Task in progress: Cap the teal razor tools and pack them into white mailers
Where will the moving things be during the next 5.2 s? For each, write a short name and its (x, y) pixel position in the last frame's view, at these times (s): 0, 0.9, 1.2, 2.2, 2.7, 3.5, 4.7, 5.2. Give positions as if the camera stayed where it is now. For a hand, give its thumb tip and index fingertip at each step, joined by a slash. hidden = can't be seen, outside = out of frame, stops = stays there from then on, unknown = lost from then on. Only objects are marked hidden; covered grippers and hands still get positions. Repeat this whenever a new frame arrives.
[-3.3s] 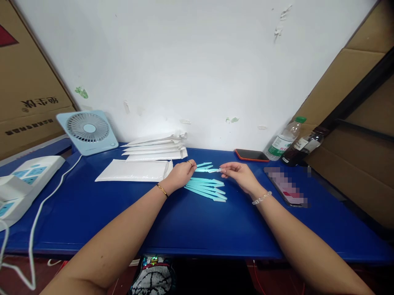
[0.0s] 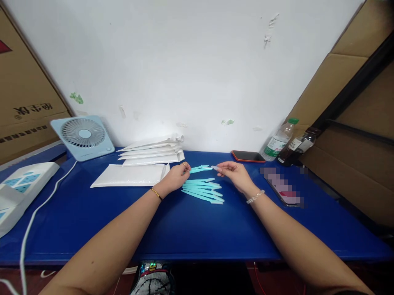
white padded mailer: (130, 175) (130, 175) (130, 175) (130, 175) (130, 175) (130, 175) (132, 178) (142, 174)
bunch of teal razors: (203, 190) (203, 190) (203, 190) (203, 190) (203, 190) (211, 183) (228, 173) (227, 172)
teal razor: (199, 170) (202, 179) (202, 179) (202, 179) hidden hidden hidden hidden
clear razor cap: (214, 167) (210, 178) (210, 178) (210, 178) hidden hidden hidden hidden
clear razor cap: (227, 166) (227, 166) (223, 169) (216, 168) (211, 172) hidden hidden hidden
left hand: (188, 172)/(190, 173) (195, 175)/(193, 175) (193, 172)/(193, 171) (190, 170)/(191, 172) (195, 172)/(196, 175) (199, 191)/(203, 184) (149, 193)/(155, 167) (157, 187)/(159, 166)
right hand: (219, 170)/(218, 167) (232, 164)/(231, 161) (225, 170)/(225, 170) (219, 166)/(217, 169) (215, 169)/(212, 171) (224, 169)/(221, 167) (219, 160)/(217, 162) (220, 158)/(216, 162)

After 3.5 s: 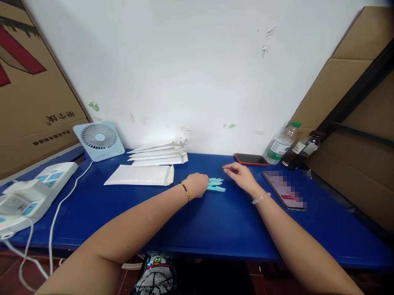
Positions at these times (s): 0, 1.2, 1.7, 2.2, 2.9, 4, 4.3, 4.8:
white padded mailer: (140, 175) (138, 178) (146, 175) (174, 169) (126, 151) (204, 157) (217, 162) (217, 162)
white padded mailer: (160, 144) (160, 144) (160, 144) (160, 144) (160, 144) (160, 144) (161, 146) (157, 120)
bunch of teal razors: (212, 184) (226, 175) (225, 174) (235, 129) hidden hidden hidden hidden
left hand: (200, 191)/(205, 184) (154, 191)/(160, 168) (161, 186)/(163, 167) (204, 173)/(203, 149) (195, 163)/(184, 137) (174, 156)/(175, 149) (165, 146)/(167, 140) (140, 109)/(144, 107)
right hand: (225, 171)/(222, 169) (218, 162)/(217, 164) (219, 161)/(216, 164) (233, 112)/(227, 120) (191, 143)/(196, 129) (230, 157)/(229, 150) (218, 161)/(218, 155) (210, 154)/(209, 141)

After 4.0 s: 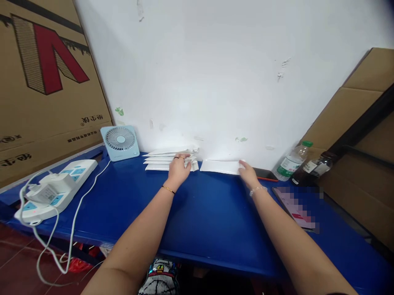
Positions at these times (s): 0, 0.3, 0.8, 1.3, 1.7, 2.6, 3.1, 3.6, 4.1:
white padded mailer: (222, 166) (233, 170) stops
white padded mailer: (169, 152) (174, 151) (177, 127) (205, 184) (203, 176) (198, 164) (190, 175) (178, 165) (167, 158)
bunch of teal razors: hidden hidden hidden hidden hidden (229, 187) (221, 193) (215, 199) (219, 203)
left hand: (189, 162)/(189, 155) (181, 152)/(181, 146) (169, 119)/(171, 117) (214, 200)/(209, 162) (198, 185)/(204, 167) (201, 171)/(211, 166) (187, 188)/(199, 177) (173, 177)/(186, 168) (169, 169)/(179, 161)
right hand: (241, 169)/(239, 161) (229, 171)/(228, 165) (224, 164)/(224, 151) (225, 175)/(222, 174) (227, 180)/(225, 175) (224, 177)/(225, 182) (221, 179)/(221, 186) (219, 191)/(220, 190) (243, 220)/(224, 189)

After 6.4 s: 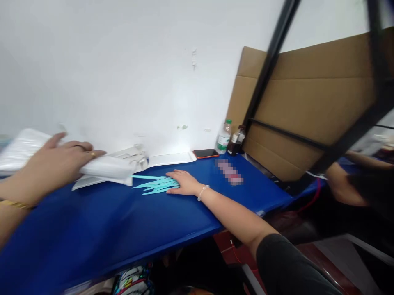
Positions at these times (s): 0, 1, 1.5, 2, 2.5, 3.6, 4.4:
white padded mailer: (68, 161) (91, 198) stops
bunch of teal razors: (158, 184) (148, 189) stops
teal razor: hidden (165, 179) (165, 181) (159, 204) (167, 208) (164, 211) (164, 211)
left hand: (92, 167)/(105, 156) (158, 181)/(158, 179) (159, 183)/(159, 185) (161, 204)/(161, 207) (162, 213)/(159, 211) (162, 197)/(161, 198) (159, 190)/(159, 191)
right hand: (169, 194)/(166, 175) (171, 177)/(171, 177) (172, 177)/(173, 180) (174, 195)/(174, 198) (188, 189)/(193, 189) (177, 190)/(180, 192) (177, 185)/(176, 183)

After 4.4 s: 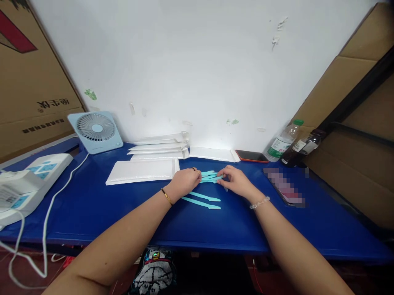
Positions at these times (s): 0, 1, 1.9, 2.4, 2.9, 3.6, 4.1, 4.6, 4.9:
left hand: (199, 180)/(198, 181) (200, 183)/(201, 179) (200, 183)/(199, 179) (201, 181)/(198, 184) (190, 184)/(191, 188) (197, 179)/(199, 175) (192, 179)/(192, 183) (199, 178)/(194, 182) (202, 166)/(205, 169)
right hand: (218, 181)/(217, 178) (221, 185)/(220, 186) (223, 180)/(221, 180) (220, 182)/(218, 183) (233, 184)/(230, 183) (222, 181)/(223, 181) (224, 182)/(224, 182) (219, 172)/(217, 175) (205, 181)/(205, 183)

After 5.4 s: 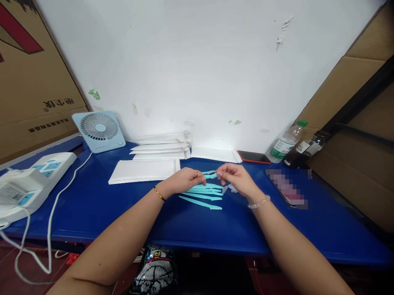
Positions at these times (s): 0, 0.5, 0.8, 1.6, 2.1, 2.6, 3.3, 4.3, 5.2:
bunch of teal razors: (203, 193) (203, 193) (203, 193) (203, 193) (203, 193) (204, 190) (209, 178) stops
left hand: (205, 179)/(204, 187) (201, 180)/(201, 179) (196, 174)/(198, 168) (197, 174)/(197, 170) (200, 179)/(198, 179) (209, 192)/(208, 171) (209, 187)/(207, 166) (195, 166)/(197, 168) (193, 173)/(195, 175)
right hand: (220, 172)/(218, 173) (218, 175)/(214, 170) (212, 175)/(213, 175) (222, 177)/(223, 177) (210, 178)/(211, 182) (231, 170)/(227, 166) (229, 171)/(224, 164) (224, 165)/(222, 165) (221, 169)/(220, 172)

